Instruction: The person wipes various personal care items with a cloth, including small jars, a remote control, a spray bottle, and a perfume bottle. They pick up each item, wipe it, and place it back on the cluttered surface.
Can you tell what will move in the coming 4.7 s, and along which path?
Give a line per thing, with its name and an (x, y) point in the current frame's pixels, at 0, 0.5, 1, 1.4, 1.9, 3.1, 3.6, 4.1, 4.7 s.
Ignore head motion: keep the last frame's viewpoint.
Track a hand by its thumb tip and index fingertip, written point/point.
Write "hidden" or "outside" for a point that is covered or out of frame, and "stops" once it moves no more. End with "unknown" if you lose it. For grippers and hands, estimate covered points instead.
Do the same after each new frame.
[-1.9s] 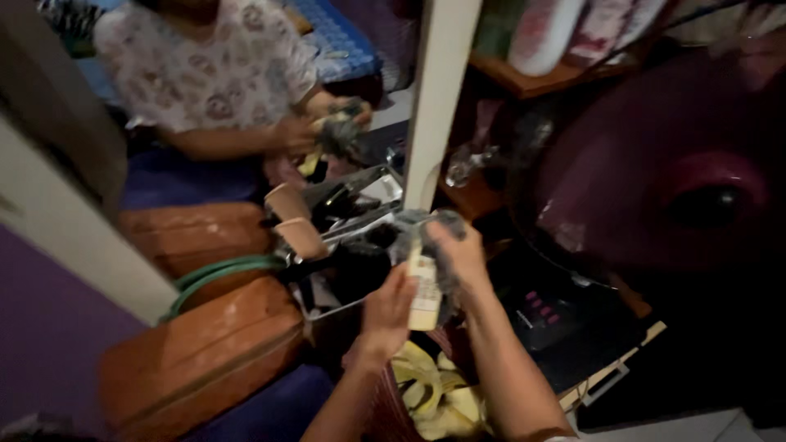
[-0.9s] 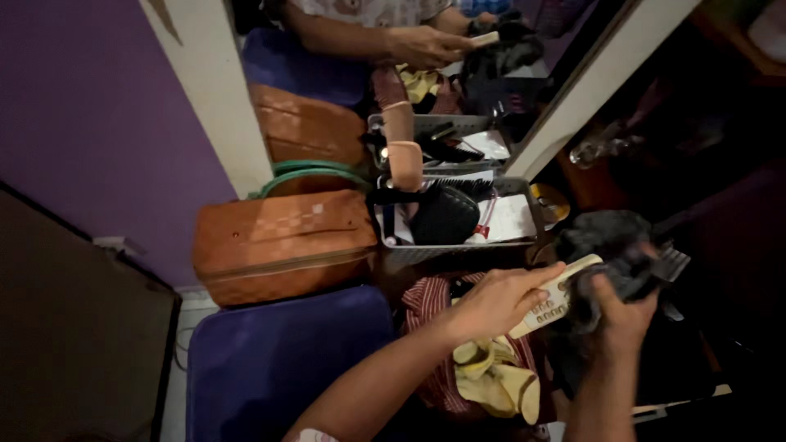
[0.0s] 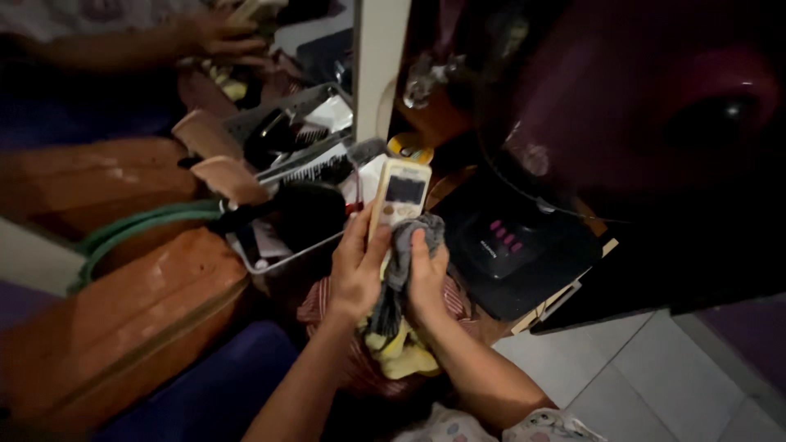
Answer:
cream remote control: (398, 211) (394, 274) (375, 291) (374, 284) (392, 256) (380, 266) (376, 270) (375, 282) (340, 320)
gray cloth: (408, 258) (415, 228) (437, 114) hidden hidden hidden (488, 36) (450, 200) (409, 156)
left hand: (387, 227)/(381, 201) (392, 249)/(395, 235) (370, 268)/(378, 253) (360, 270)/(368, 256) (362, 259)/(369, 245) (361, 260)/(364, 246) (360, 260)/(364, 248) (375, 238)/(368, 205) (377, 265)/(367, 191)
right hand: (421, 229)/(411, 224) (416, 213)/(417, 208) (411, 137)/(429, 112) (493, 115)/(516, 103) (515, 62)/(541, 57) (516, 97)/(552, 98) (441, 65)/(498, 42) (445, 180)/(457, 164) (403, 131)/(408, 107)

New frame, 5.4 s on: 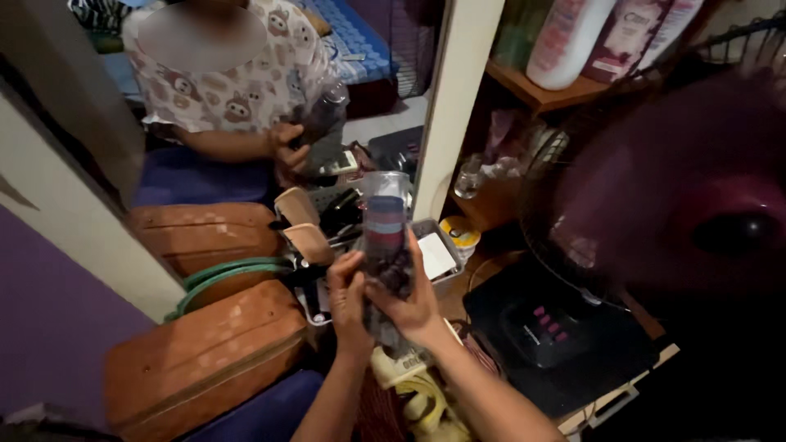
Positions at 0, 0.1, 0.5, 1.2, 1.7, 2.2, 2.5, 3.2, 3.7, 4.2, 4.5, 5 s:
gray cloth: (391, 313) (398, 321) (416, 273) (404, 349) (482, 258) (476, 170) (471, 172) (417, 244) (431, 250) (478, 206) (471, 190) (502, 165)
tall spray bottle with clear cap: (386, 243) (381, 245) (389, 260) (362, 251) (341, 247) (339, 242) (336, 240) (351, 241) stops
small glass bottle with silver cap: (468, 179) (468, 179) (468, 179) (468, 179) (468, 179) (457, 199) (450, 211) (431, 244) (434, 275) (389, 274) (385, 273) (383, 278)
left hand: (358, 275)/(360, 258) (360, 283)/(363, 255) (386, 281)/(387, 243) (372, 298)/(343, 248) (368, 275)/(318, 247) (359, 287)/(300, 255) (355, 275)/(300, 247) (409, 298)/(403, 256) (431, 310)/(421, 266) (414, 295)/(382, 258) (412, 291)/(392, 265) (410, 298)/(390, 268)
right hand: (369, 287)/(402, 225) (383, 297)/(400, 238) (387, 313)/(390, 266) (382, 316)/(379, 269) (493, 238)/(509, 229) (454, 181)/(477, 151) (451, 188)/(472, 168) (425, 271)/(443, 229) (461, 247)/(449, 246) (465, 228)/(477, 204) (465, 217)/(467, 183) (491, 178)/(515, 152)

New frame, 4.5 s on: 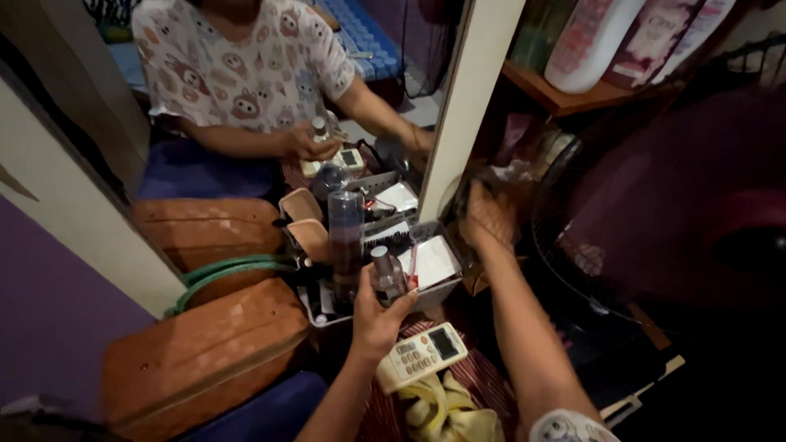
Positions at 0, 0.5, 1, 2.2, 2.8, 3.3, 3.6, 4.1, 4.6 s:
gray cloth: (476, 190) (511, 165) (501, 171) (486, 195) (477, 238) stops
small glass bottle with silver cap: (387, 274) (387, 279) (386, 281) (379, 279) (375, 279) (371, 278) (370, 277) stops
pink cosmetic tube: (512, 138) (512, 138) (512, 138) (512, 138) (505, 150) (476, 156) stops
left hand: (414, 293)/(395, 267) (412, 300)/(392, 269) (409, 300)/(391, 269) (404, 300)/(383, 266) (400, 300)/(379, 267) (397, 299)/(374, 265) (396, 297)/(374, 264) (393, 296)/(369, 262) (390, 294)/(367, 259)
right hand: (470, 218)/(473, 183) (498, 179)/(522, 153) (483, 178)/(513, 150) (478, 213)/(487, 186) (484, 189)/(502, 161) (493, 193)/(498, 168) (477, 205)/(493, 169) (483, 198)/(491, 168) (511, 184)/(517, 158)

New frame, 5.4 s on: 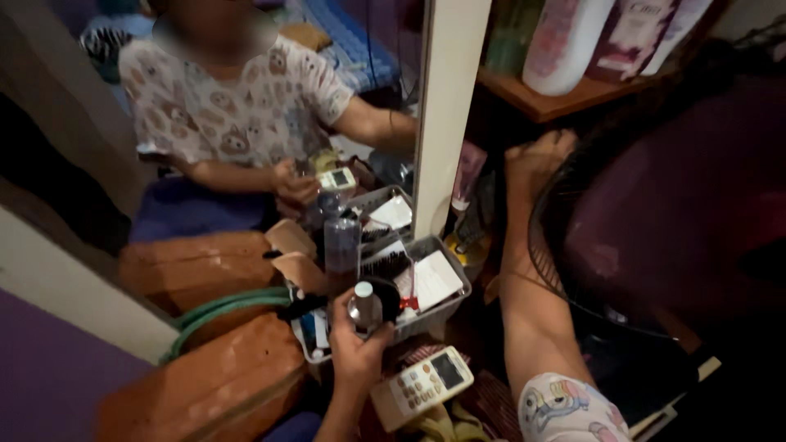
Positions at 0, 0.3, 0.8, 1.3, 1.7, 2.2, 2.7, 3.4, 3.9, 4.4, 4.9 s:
gray cloth: (516, 197) (533, 167) (474, 301) (457, 368) (456, 354) (468, 366) (429, 359) (441, 371) (445, 359) (514, 387) (488, 404)
small glass bottle with silver cap: (364, 308) (360, 306) (366, 321) (364, 319) (371, 323) (386, 320) (379, 323) (358, 324) (391, 325) (400, 309) (394, 312)
perfume bottle with pink label and gold cap: hidden hidden (460, 307) (449, 303) (439, 295) (439, 316) (431, 299) (413, 280) (448, 300) (527, 331) (494, 347)
left hand: (388, 327)/(362, 292) (389, 323)/(362, 292) (401, 329)/(389, 301) (394, 336)/(392, 307) (385, 325)/(393, 302) (388, 312)/(408, 315) (376, 318)/(396, 307) (393, 336)/(382, 296) (390, 319)/(417, 319) (417, 325)/(390, 297) (406, 330)/(381, 310)
right hand: (520, 151)/(550, 138) (512, 170)/(542, 152) (451, 325)/(488, 315) (471, 302)/(492, 265) (460, 308)/(472, 266) (455, 352)/(470, 311) (430, 336)/(495, 276) (451, 301)/(481, 256) (472, 321)/(488, 253) (526, 349)/(557, 295) (490, 362)/(517, 313)

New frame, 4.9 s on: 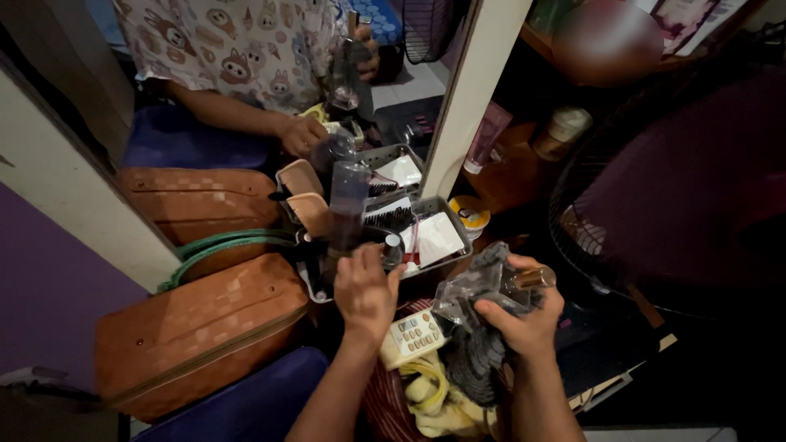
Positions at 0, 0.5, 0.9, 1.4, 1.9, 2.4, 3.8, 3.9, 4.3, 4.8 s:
gray cloth: (479, 334) (471, 326) (467, 320) (456, 312) (464, 307) (475, 331) hidden hidden hidden (526, 136)
tall spray bottle with clear cap: (348, 215) (364, 213) (355, 218) stops
small glass bottle with silver cap: (391, 253) (381, 260) (369, 256) stops
perfume bottle with pink label and gold cap: (485, 290) (475, 286) (462, 270) (456, 262) (454, 281) (453, 300) (403, 253) (403, 254) (414, 254) (418, 253)
left hand: (400, 271)/(379, 250) (400, 272)/(367, 238) (453, 307)/(440, 259) (437, 293)/(440, 248) (434, 275)/(444, 268) (422, 304)/(457, 293) (368, 264)/(393, 259) (368, 260)/(391, 258) (383, 262)/(396, 252) (392, 262)/(402, 256)
right hand: (479, 303)/(510, 261) (471, 288)/(499, 254) (468, 274)/(484, 238) (462, 258)/(500, 213) (462, 268)/(466, 221) (481, 308)/(484, 267) (543, 203)/(552, 203) (540, 170)/(563, 170) (506, 153)/(517, 153) (548, 112)/(568, 100)

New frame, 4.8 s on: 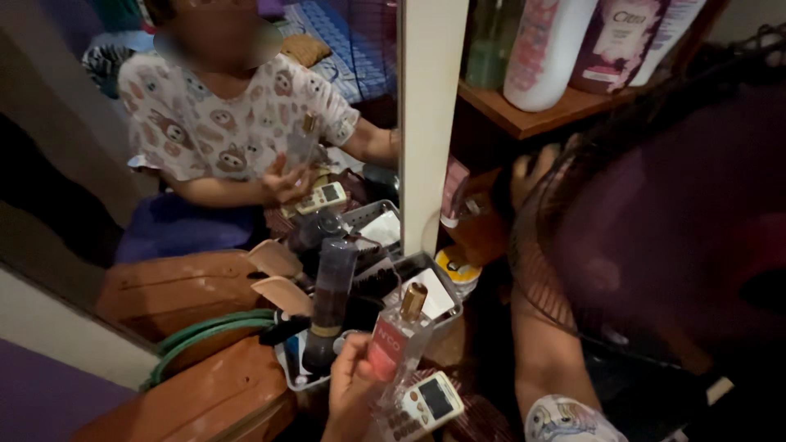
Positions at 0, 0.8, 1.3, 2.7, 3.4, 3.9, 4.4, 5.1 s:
amber jar with pale lid: (550, 176) (550, 176) (550, 176) (550, 176) (510, 192) (503, 197) (500, 198) (531, 180)
right hand: (524, 165)/(542, 151) (506, 221)/(519, 175) (507, 224)/(511, 193) (551, 203)/(563, 192) (558, 190)/(573, 183) (560, 190)/(580, 183) (538, 214)/(568, 204) (527, 208)/(559, 191)

